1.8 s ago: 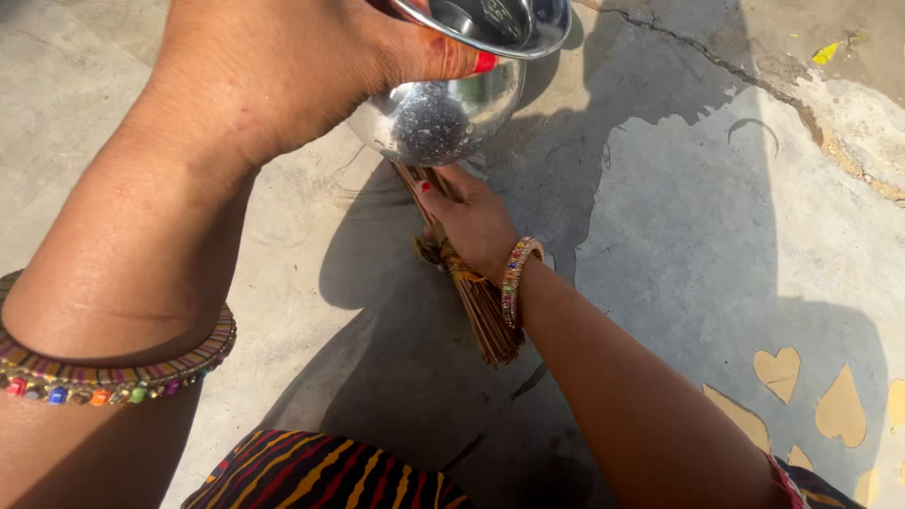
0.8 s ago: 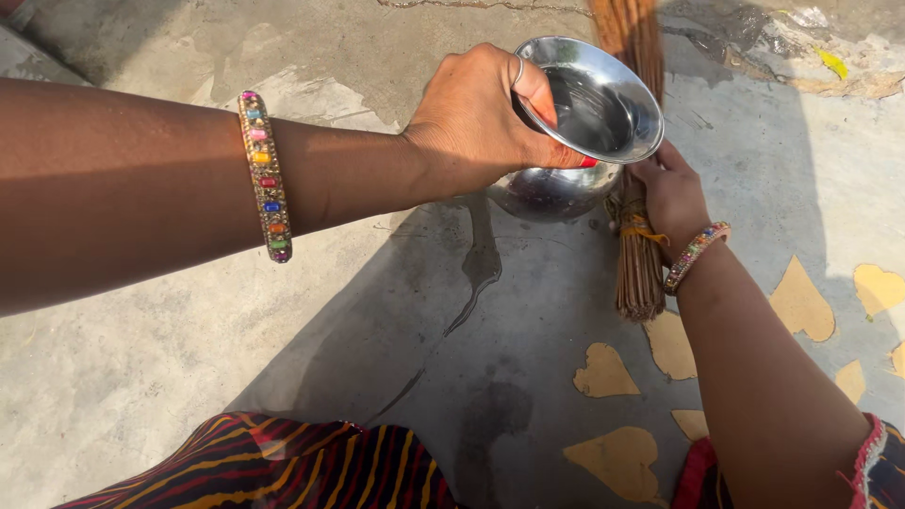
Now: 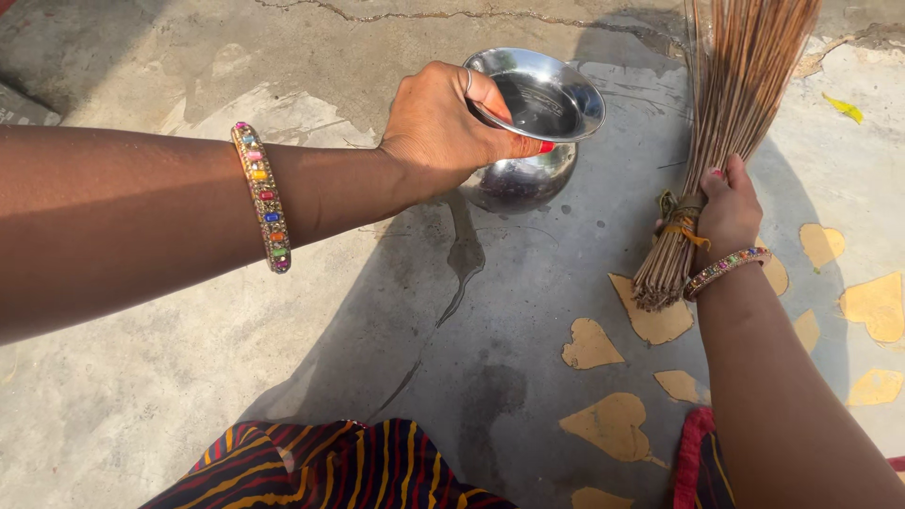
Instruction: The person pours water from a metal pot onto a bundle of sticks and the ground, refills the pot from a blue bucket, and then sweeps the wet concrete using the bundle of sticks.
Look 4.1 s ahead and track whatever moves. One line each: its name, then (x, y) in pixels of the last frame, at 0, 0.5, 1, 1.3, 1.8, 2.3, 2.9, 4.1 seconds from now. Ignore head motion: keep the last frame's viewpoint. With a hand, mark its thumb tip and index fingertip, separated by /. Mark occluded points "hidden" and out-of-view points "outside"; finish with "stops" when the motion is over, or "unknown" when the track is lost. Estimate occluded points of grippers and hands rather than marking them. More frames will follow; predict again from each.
shiny steel pot: (526, 130) (511, 141) (569, 52) (606, 64) (561, 60) (574, 90) (569, 93) (559, 111)
tied stick broom: (721, 148) (539, 135) (572, 133) (597, 128) (571, 143) (565, 181) (592, 143) outside
left hand: (542, 151)/(501, 134) (537, 143)/(499, 118) (577, 74)/(587, 23) (601, 60)/(600, 10) (576, 91)/(542, 65) (595, 119)/(564, 76) (570, 122)/(541, 101) (560, 162)/(534, 139)
right hand: (704, 168)/(725, 143) (554, 179)/(546, 157) (568, 170)/(584, 138) (586, 160)/(599, 131) (576, 173)/(583, 144) (584, 204)/(594, 173) (589, 157)/(606, 132) (873, 170)/outside

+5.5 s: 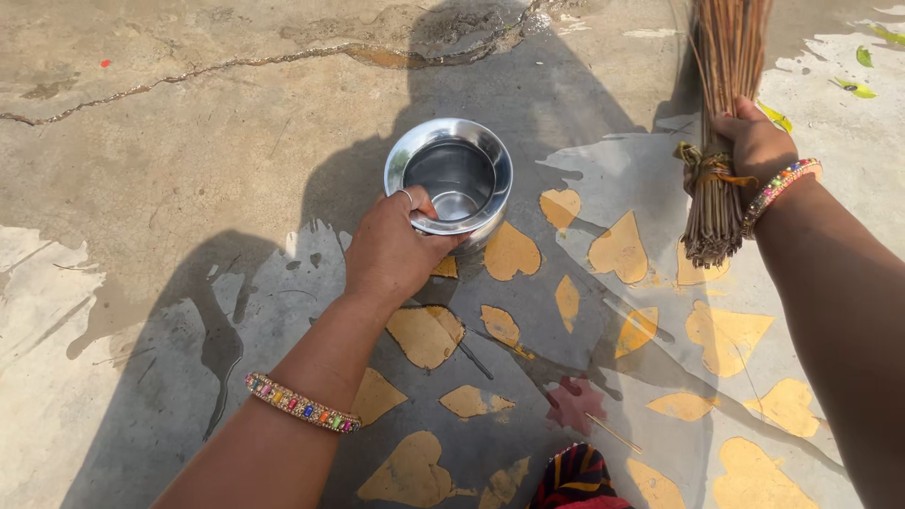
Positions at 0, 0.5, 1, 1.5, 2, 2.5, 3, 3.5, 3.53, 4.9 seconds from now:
tied stick broom: (727, 78) (525, 137) (732, 178) (721, 181) (532, 199) (784, 179) (581, 135) (558, 152) (541, 154) (790, 220)
right hand: (707, 116)/(718, 92) (542, 178)/(539, 134) (696, 206)/(737, 172) (713, 248)/(731, 213) (553, 250)/(561, 201) (738, 181)/(776, 156) (596, 152)/(594, 118) (567, 166)/(577, 121) (551, 172)/(555, 124) (759, 230)/(801, 208)

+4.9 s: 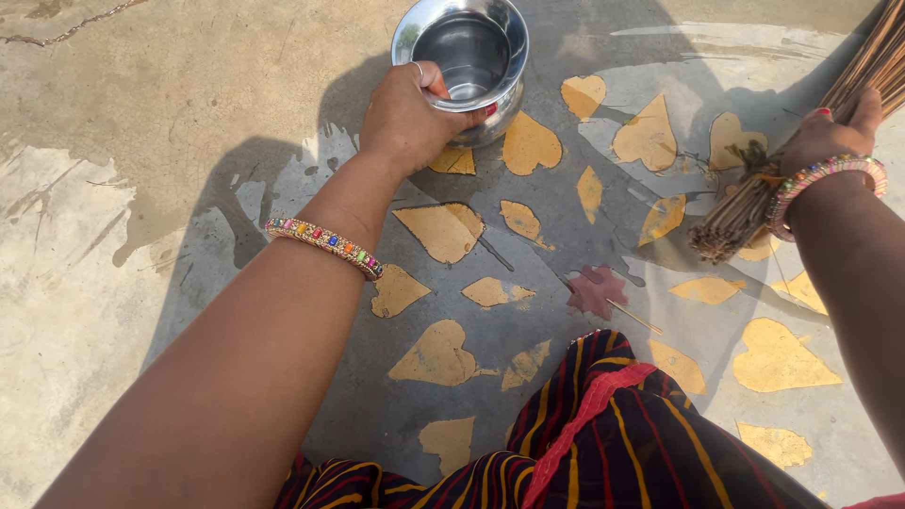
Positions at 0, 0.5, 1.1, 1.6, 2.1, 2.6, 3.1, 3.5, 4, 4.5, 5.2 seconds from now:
tied stick broom: (848, 102) (613, 82) (573, 49) outside (590, 70) (742, 66) outside (539, 28) outside (585, 25) (817, 85)
right hand: (811, 115)/(863, 88) (621, 113)/(628, 64) (569, 65)/(582, 10) outside (605, 104)/(609, 59) (700, 100)/(743, 61) (697, 15)/outside (551, 46)/outside outside (596, 63)/(598, 17) (771, 131)/(817, 100)

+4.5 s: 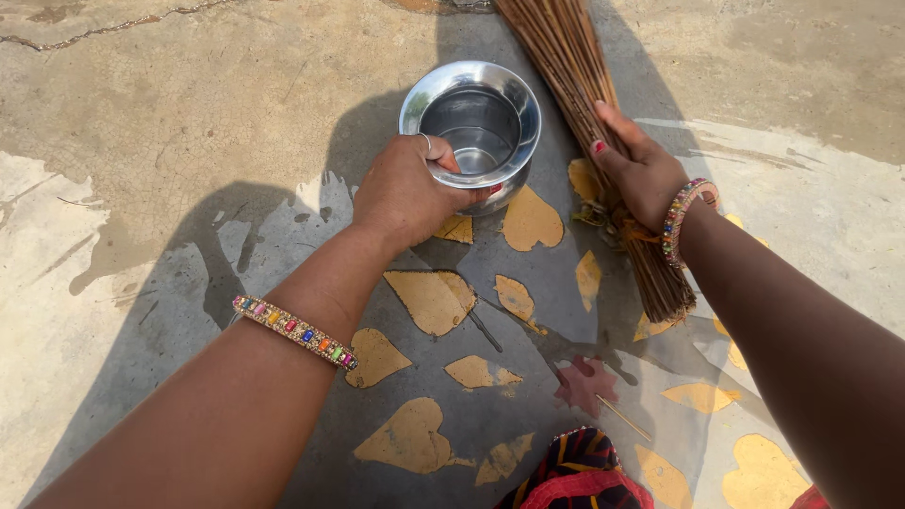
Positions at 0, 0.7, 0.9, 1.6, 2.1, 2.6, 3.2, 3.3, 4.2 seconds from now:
shiny steel pot: (470, 134) (469, 136) (466, 139) (467, 131) (467, 139) (464, 137) (472, 137) (479, 132) (509, 79)
tied stick broom: (591, 113) (811, 204) (791, 204) (621, 168) (724, 143) (627, 86) (767, 164) (720, 118) (789, 94)
left hand: (485, 199)/(456, 188) (488, 200)/(450, 188) (485, 203)/(448, 189) (483, 201)/(448, 187) (481, 206)/(451, 186) (482, 201)/(448, 186) (492, 201)/(455, 184) (500, 190)/(460, 172) (535, 129)/(492, 123)
right hand: (599, 151)/(604, 106) (764, 241)/(810, 217) (743, 236)/(790, 208) (621, 229)/(639, 187) (682, 183)/(722, 146) (634, 129)/(644, 93) (739, 195)/(780, 164) (693, 168)/(726, 124) (746, 130)/(784, 100)

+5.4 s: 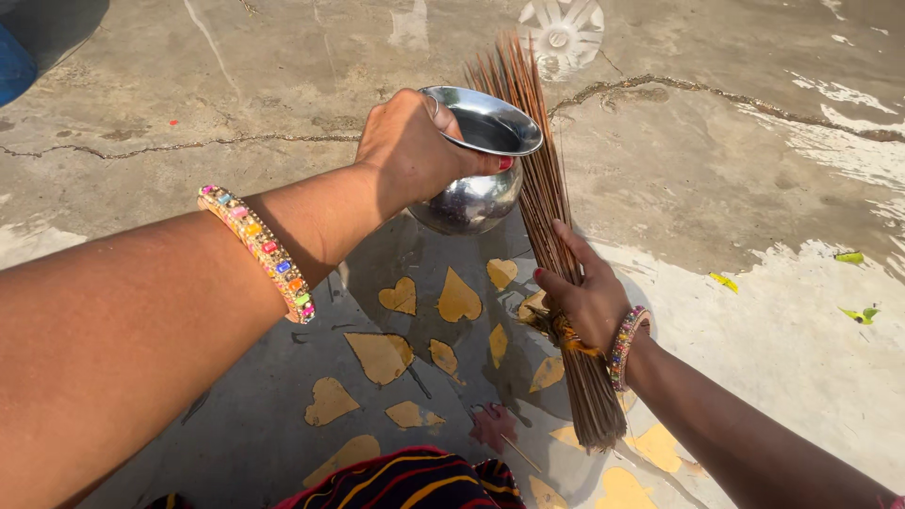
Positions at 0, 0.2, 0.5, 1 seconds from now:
shiny steel pot: (474, 158) (487, 108) (536, 104) (456, 94)
tied stick broom: (552, 240) (558, 243) (592, 215) (533, 199)
left hand: (497, 170)/(453, 165) (518, 127)/(462, 92) (570, 109)/(522, 80) (482, 110)/(455, 70)
right hand: (540, 271)/(564, 219) (543, 284)/(559, 221) (570, 250)/(601, 209) (506, 195)/(527, 184)

